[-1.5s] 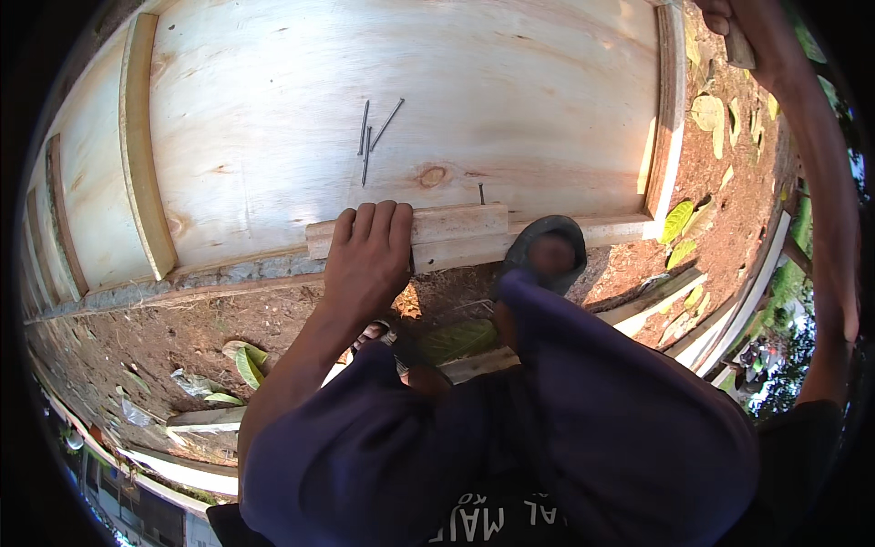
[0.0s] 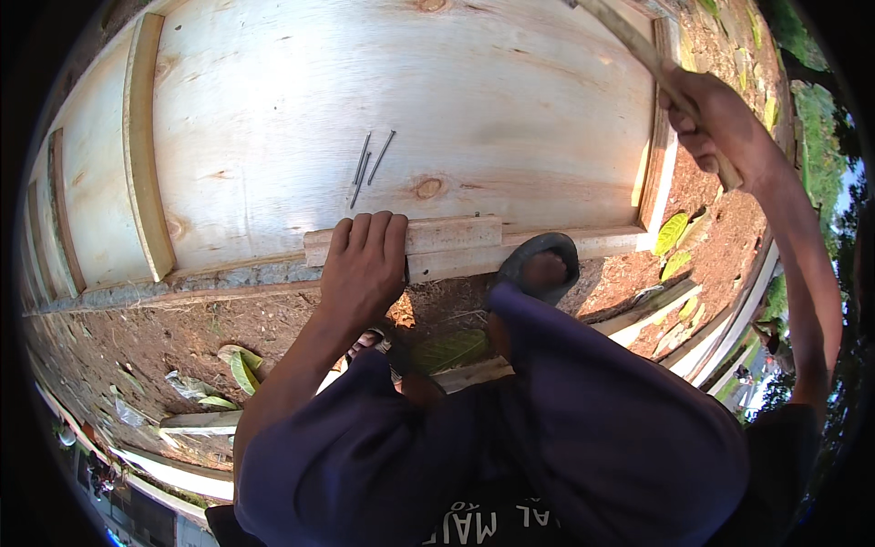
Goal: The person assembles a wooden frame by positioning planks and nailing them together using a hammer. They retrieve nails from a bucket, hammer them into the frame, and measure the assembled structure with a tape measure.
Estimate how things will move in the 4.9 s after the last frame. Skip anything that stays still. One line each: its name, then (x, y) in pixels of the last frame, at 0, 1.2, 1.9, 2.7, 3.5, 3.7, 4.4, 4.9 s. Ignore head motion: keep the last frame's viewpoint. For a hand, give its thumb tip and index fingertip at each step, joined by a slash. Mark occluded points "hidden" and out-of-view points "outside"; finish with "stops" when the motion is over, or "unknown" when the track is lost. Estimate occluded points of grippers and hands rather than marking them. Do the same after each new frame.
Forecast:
hatchet with wooden handle: (648, 57) (476, 206) (469, 187) (380, 145) (468, 35) (393, 174) (386, 196) (542, 60)
steel nail: (360, 181) (360, 181) (292, 166) (311, 195) (328, 200) (332, 208) (332, 216) (332, 216)
left hand: (372, 260)/(377, 226) (388, 259)/(381, 219) (305, 162)/(303, 157) (319, 212)/(322, 207) (326, 220)/(329, 215) (326, 219)/(328, 216) (271, 263)/(262, 242) (195, 255)/(186, 243)
right hand: (631, 74)/(641, 111) (533, 250)/(543, 283) (521, 251)/(526, 281) (444, 193)/(465, 228) (493, 95)/(494, 147) (473, 186)/(495, 225) (473, 203)/(481, 242) (556, 127)/(544, 167)

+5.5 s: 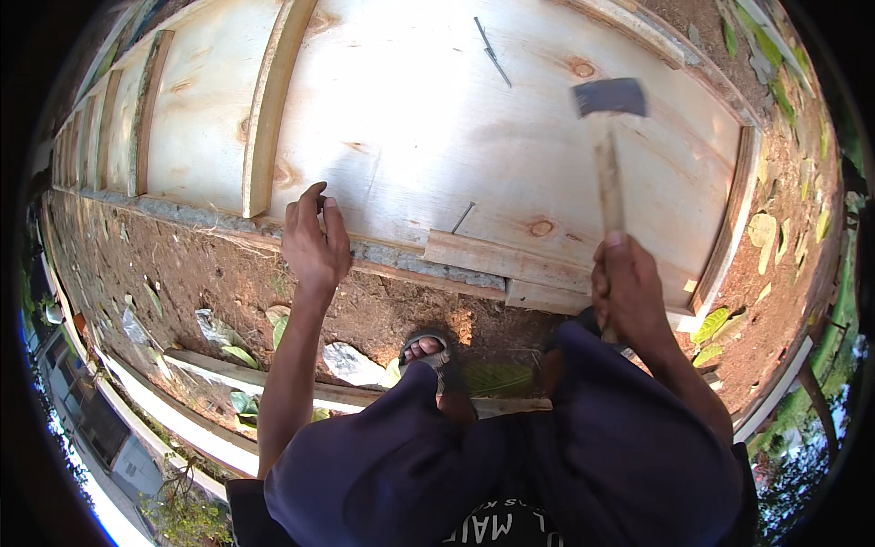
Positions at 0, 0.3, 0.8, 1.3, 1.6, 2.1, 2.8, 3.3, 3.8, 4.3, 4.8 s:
hatchet with wooden handle: (607, 161) (744, 128) (507, 240) (572, 202) (487, 253) (581, 186) (484, 235) (484, 240) (625, 194) (592, 199) (619, 173)
steel nail: (498, 67) (498, 67) (498, 67) (498, 67) (498, 67) (498, 67) (498, 67) (498, 67) (510, 147) (517, 217) (516, 218)
left hand: (325, 201)/(320, 186) (323, 204)/(320, 192) (326, 201)/(323, 192) (329, 203)/(324, 197) (336, 197)/(328, 193) (333, 202)/(325, 196) (333, 200)/(325, 197) (365, 175)/(357, 174) (471, 106)/(465, 105) (497, 213)/(487, 216) (498, 222)/(492, 225)
right hand: (655, 207)/(635, 230) (696, 175)/(672, 196) (693, 205)/(670, 216) (635, 230)/(623, 263) (620, 229)/(603, 255) (636, 223)/(621, 251) (549, 269)/(551, 295) (530, 294)/(539, 326) (635, 251)/(616, 284) (623, 267)/(611, 301) (646, 235)/(643, 275)

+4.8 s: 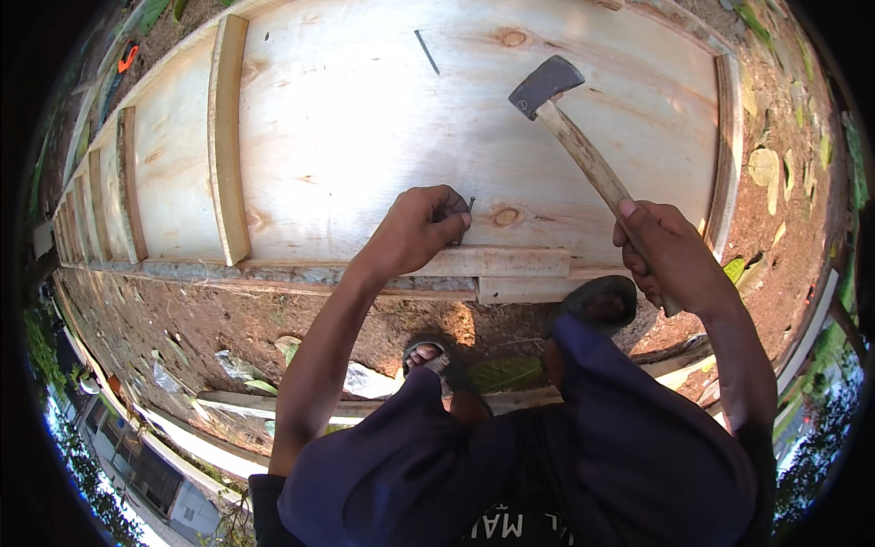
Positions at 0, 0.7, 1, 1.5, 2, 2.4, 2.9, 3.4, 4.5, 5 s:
hatchet with wooden handle: (576, 142) (554, 166) (532, 223) (601, 168) (728, 121) (679, 135) (777, 122) (739, 136) (613, 174) (660, 112)
left hand: (464, 219)/(460, 223) (471, 224)/(463, 224) (466, 226)/(462, 225) (324, 229)/(320, 224) (318, 236)/(317, 245) stops
right hand: (618, 205)/(626, 250) (617, 214)/(627, 258) (602, 240)/(613, 279) (639, 230)/(632, 267) (715, 180)/(690, 213) (687, 209)/(670, 248) (746, 165)/(719, 189) (716, 190)/(692, 205) (651, 224)/(646, 262) (679, 178)/(664, 220)

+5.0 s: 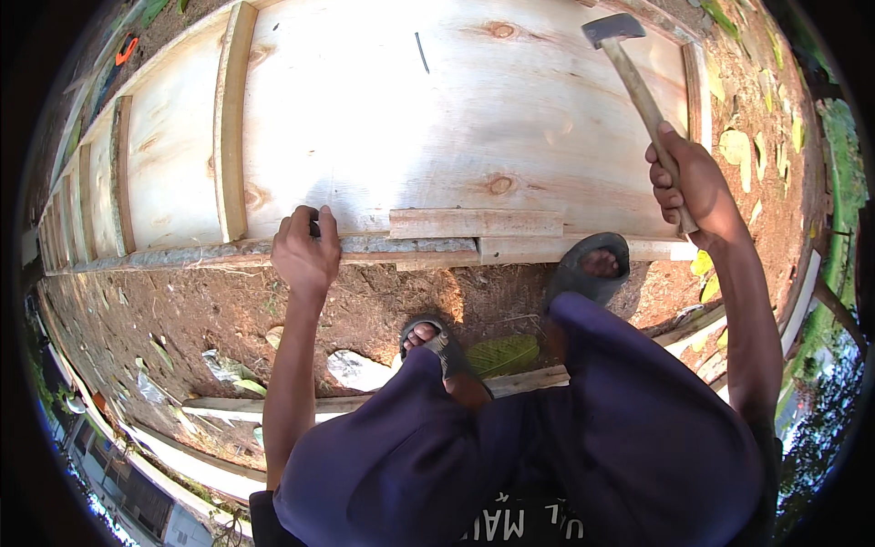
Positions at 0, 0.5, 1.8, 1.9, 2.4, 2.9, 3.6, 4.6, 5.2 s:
hatchet with wooden handle: (634, 85) (621, 75) (574, 143) (567, 147) (587, 94) (583, 101) (659, 44) (543, 189) (670, 10)
steel nail: (421, 52) (421, 52) (501, 179) (505, 181) (509, 178) (512, 177) (505, 192) stops
left hand: (323, 210)/(319, 224) (325, 211)/(317, 223) (497, 189)/(494, 185) (499, 192)/(498, 191) (502, 196)/(498, 198) (503, 200)/(498, 201) (497, 194)/(490, 187) (380, 233)/(380, 231) (390, 222)/(388, 220)
right hand: (656, 137)/(647, 176) (622, 129)/(613, 171) (627, 197)/(629, 235) (623, 199)/(628, 237) (635, 153)/(648, 192) (637, 152)/(654, 193) (671, 58)/(674, 96) (637, 102)/(647, 134) (683, 12)/(681, 40)

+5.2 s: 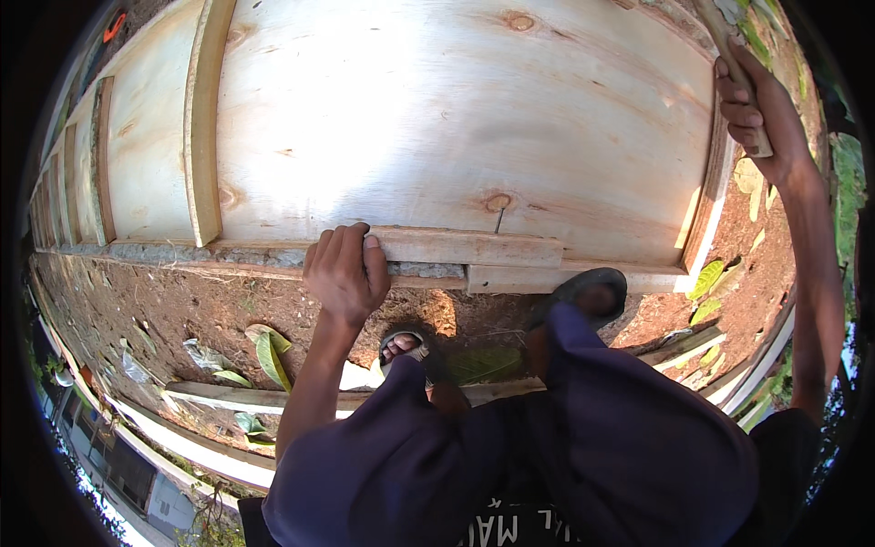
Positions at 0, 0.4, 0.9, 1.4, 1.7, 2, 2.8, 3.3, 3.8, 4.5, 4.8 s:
hatchet with wooden handle: (719, 36) (688, 46) (787, 43) (736, 63) (737, 68) (582, 188) (518, 221) (544, 142) (685, 261) outside hidden
left hand: (367, 235)/(366, 231) (363, 240)/(361, 234) (381, 230)/(379, 228) (370, 236)/(367, 234) (366, 236)/(364, 234) (368, 239)/(365, 238) (364, 238)/(362, 236) (373, 240)/(362, 221) (361, 348)/(317, 305) outside outside/(195, 541)
right hand: (734, 41)/(725, 71) (718, 80)/(717, 116) (776, 69)/(769, 95) (729, 88)/(714, 104) (751, 88)/(742, 106) (649, 220)/(667, 257) (607, 257)/(636, 292) (620, 207)/(628, 262) (687, 299)/(676, 327) outside outside

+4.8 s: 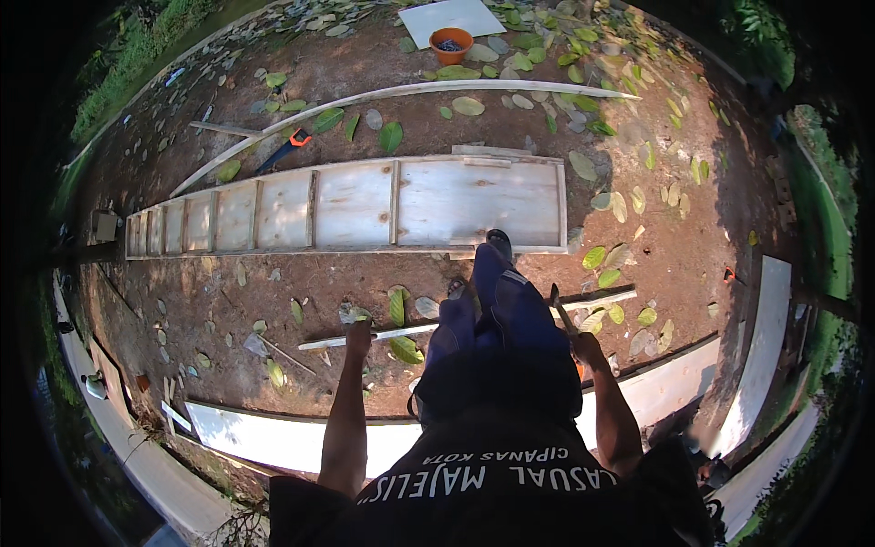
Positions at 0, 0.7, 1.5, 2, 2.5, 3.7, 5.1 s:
hatchet with wooden handle: (562, 312) hidden hidden (462, 45) stops
yellow and black tape measure: hidden hidden hidden hidden hidden (292, 92) (363, 60)
left hand: (372, 326)/(371, 326) (396, 345)/(400, 350) (348, 188)/(355, 196) (347, 115)/(352, 128) (357, 108)/(364, 120) (366, 45)/(380, 41) (355, 48)/(354, 48)
right hand: (564, 337)/(566, 345) (545, 307)/(550, 312) (472, 52)/(476, 56) (449, 71)/(456, 78) (461, 38)/(465, 41) (312, 74)/(318, 69) (346, 48)/(349, 60)

